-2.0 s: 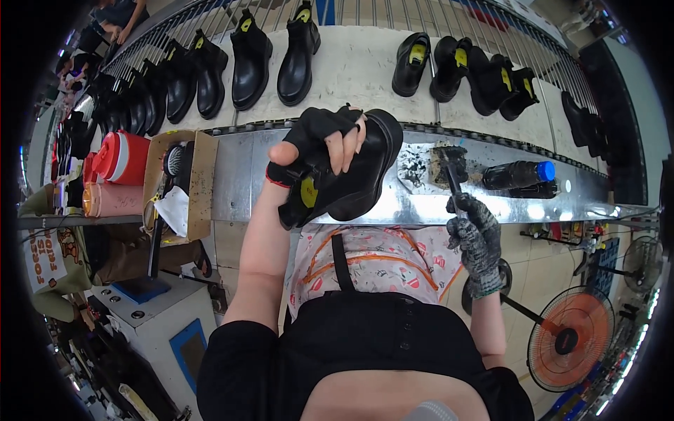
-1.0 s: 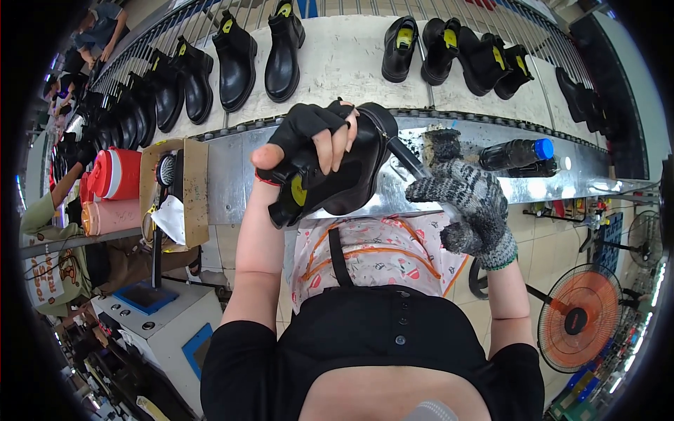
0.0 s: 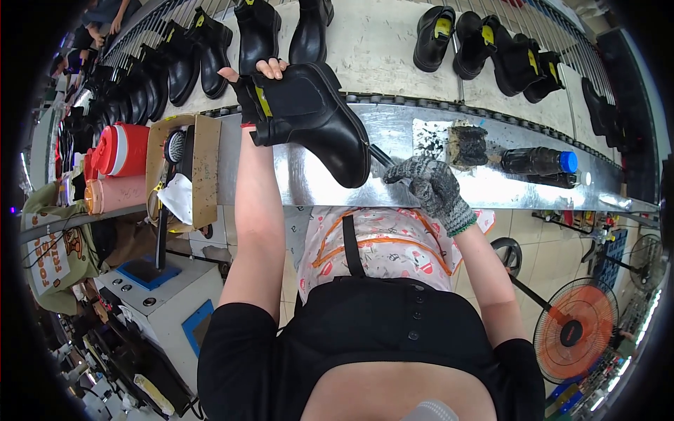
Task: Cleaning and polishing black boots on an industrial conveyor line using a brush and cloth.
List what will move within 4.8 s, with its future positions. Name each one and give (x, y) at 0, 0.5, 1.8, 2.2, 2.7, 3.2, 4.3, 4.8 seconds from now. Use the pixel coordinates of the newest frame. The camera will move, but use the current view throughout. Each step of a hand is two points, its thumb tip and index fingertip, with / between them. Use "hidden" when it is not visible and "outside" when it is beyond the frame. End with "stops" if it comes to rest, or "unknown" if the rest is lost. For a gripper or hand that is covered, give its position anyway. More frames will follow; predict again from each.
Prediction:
black ankle boot: (307, 118) (309, 118) (348, 149) (359, 154) (355, 162) stops
small polish brush: (386, 161) (394, 172) (426, 157) (419, 154) (399, 169) (411, 192) (464, 185) (405, 184)
left hand: (215, 76)/(265, 82) (215, 72)/(262, 76) (328, 156)/(281, 144) (340, 184)/(303, 169) (337, 204)/(316, 181) (353, 210)/(345, 185) (351, 211)/(347, 189) (353, 213)/(349, 193)
right hand: (403, 185)/(391, 179) (410, 180)/(396, 182) (431, 163)/(424, 156) (426, 160)/(414, 158) (413, 184)/(400, 178) (427, 210)/(421, 201) (466, 209)/(464, 197) (418, 213)/(410, 195)

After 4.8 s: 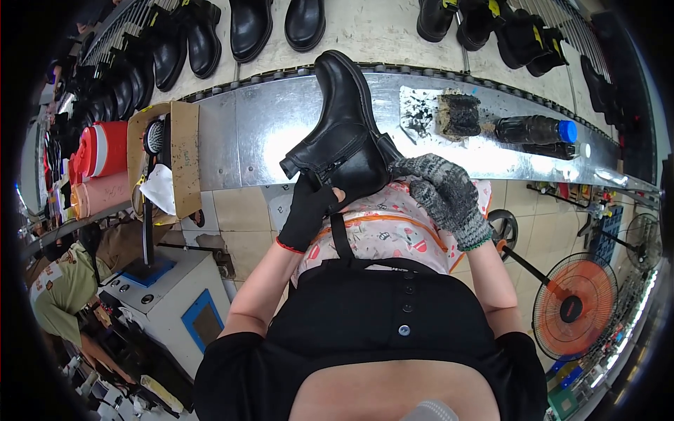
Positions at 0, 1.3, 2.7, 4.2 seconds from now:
black ankle boot: (341, 135) (340, 115) (331, 104) (328, 91)
small polish brush: (394, 156) (432, 191) (379, 30) (365, 17)
stained white cloth: (158, 187) (158, 187) (160, 135) (266, 98)
left hand: (340, 190)/(335, 169) (327, 155)/(347, 147) (186, 131)/(171, 131) (307, 106)/(301, 106)
right hand: (410, 187)/(400, 168) (440, 205)/(437, 191) (341, 65)/(361, 42) (328, 52)/(356, 30)

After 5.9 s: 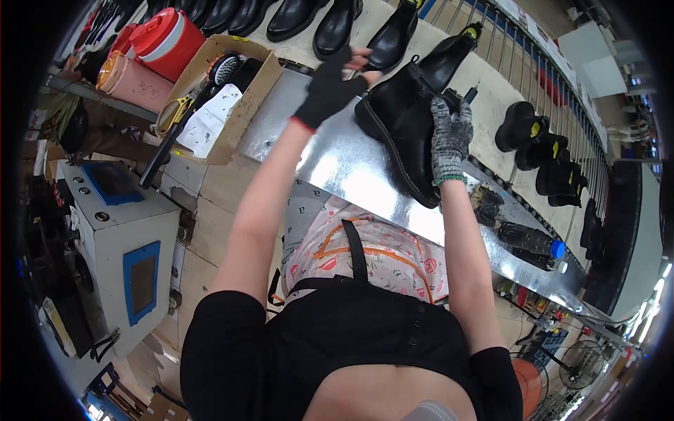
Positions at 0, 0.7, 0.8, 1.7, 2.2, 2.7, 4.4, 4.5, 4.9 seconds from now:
black ankle boot: (404, 126) (375, 172) (381, 172) (504, 109) stops
black ankle boot: (448, 58) (448, 58) (448, 58) (448, 58) (449, 66) (404, 136) (385, 170) (387, 166) (425, 168)
small polish brush: (468, 98) (469, 244) (472, 235) (448, 230) (453, 230) (457, 227) (458, 218) (458, 229) (475, 232)
left hand: (371, 79)/(360, 53) (330, 190)/(331, 147) (338, 193)/(336, 157) (479, 108)/(464, 78) (436, 89)/(430, 60) (378, 169)/(379, 136) (422, 100)/(426, 117) (418, 90)/(423, 111) (403, 80)/(403, 138)
right hand: (437, 102)/(455, 100) (450, 244)/(465, 237) (457, 233)/(464, 229) (432, 232)/(454, 223) (433, 228)/(458, 221) (449, 225)/(461, 223) (449, 222)/(450, 226) (440, 232)/(446, 229) (468, 248)/(481, 239)

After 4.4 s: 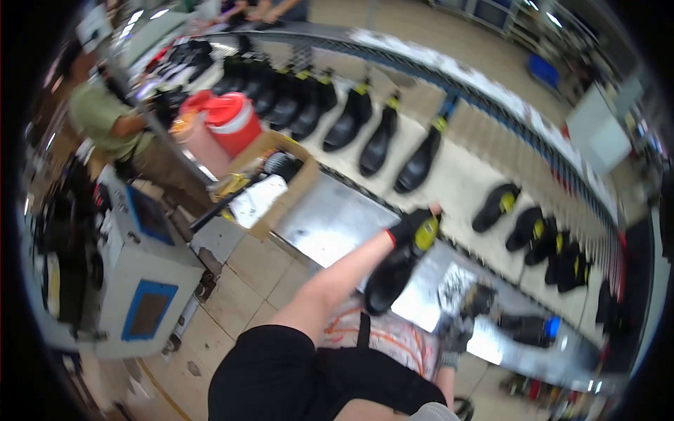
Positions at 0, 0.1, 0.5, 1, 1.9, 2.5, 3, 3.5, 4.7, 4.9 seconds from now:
black ankle boot: (400, 265) (400, 261) (419, 255) (427, 259) (427, 262) (409, 243) (394, 232) (390, 229) (398, 238) (399, 243)
small polish brush: (463, 314) (462, 323) (476, 322) (481, 300) (467, 277) (447, 261) (419, 267) (423, 286) (444, 309) (447, 308)
left hand: (436, 208)/(439, 223) (433, 200)/(436, 218) (416, 191)/(413, 235) (426, 202)/(415, 249) (421, 202)/(415, 252) (396, 173)/(398, 219) (370, 163)/(380, 201) (365, 158)/(381, 188) (389, 177)/(376, 168) (385, 197)/(363, 178)
right hand: (454, 317)/(456, 321) (445, 325)/(451, 322) (468, 336)/(481, 328) (472, 328)/(474, 315) (443, 328)/(459, 291) (426, 311)/(438, 277) (413, 297)/(412, 278) (428, 311)/(424, 301) (445, 311)/(446, 308) (455, 309)/(448, 307)

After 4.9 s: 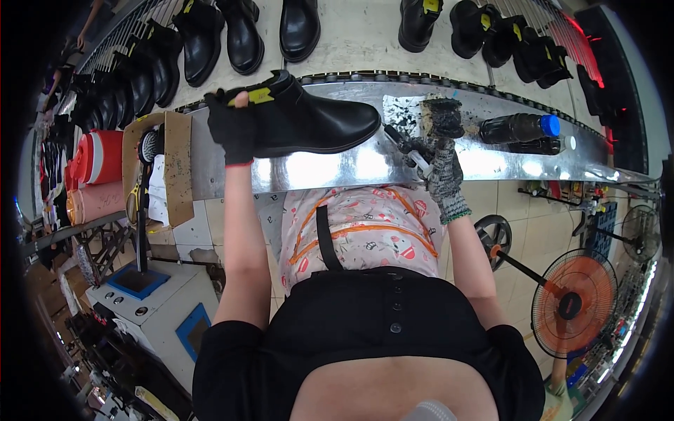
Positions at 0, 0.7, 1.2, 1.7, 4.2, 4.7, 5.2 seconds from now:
black ankle boot: (303, 118) (340, 148) (347, 149) (352, 140) (409, 11) stops
small polish brush: (408, 149) (390, 148) (404, 175) (421, 196) (422, 176) (381, 134) hidden
left hand: (248, 89)/(217, 90) (326, 191)/(309, 168) (344, 188)/(334, 166) (338, 173)/(344, 166) unknown
right hand: (417, 147)/(410, 147) (408, 164)/(393, 158) (421, 189)/(409, 187) (436, 239)/(425, 223) (408, 188)/(410, 182) (375, 152)/(376, 134) (396, 159)/(402, 143)

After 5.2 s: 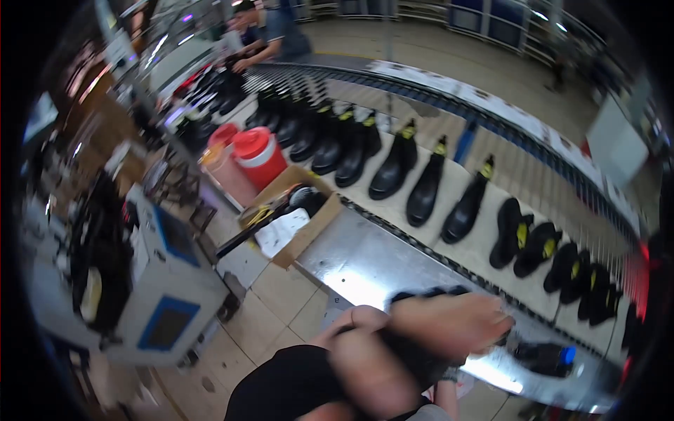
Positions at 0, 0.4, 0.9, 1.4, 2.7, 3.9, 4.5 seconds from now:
stained white cloth: (281, 232) (281, 232) (281, 232) (281, 232) (281, 232) (263, 239) (265, 240)
left hand: outside/(404, 394) (348, 407)/(389, 397) (278, 414)/(336, 397) (333, 388)/(385, 364) (365, 220)/(358, 211) (298, 211)/(287, 202) (298, 206)/(295, 199)

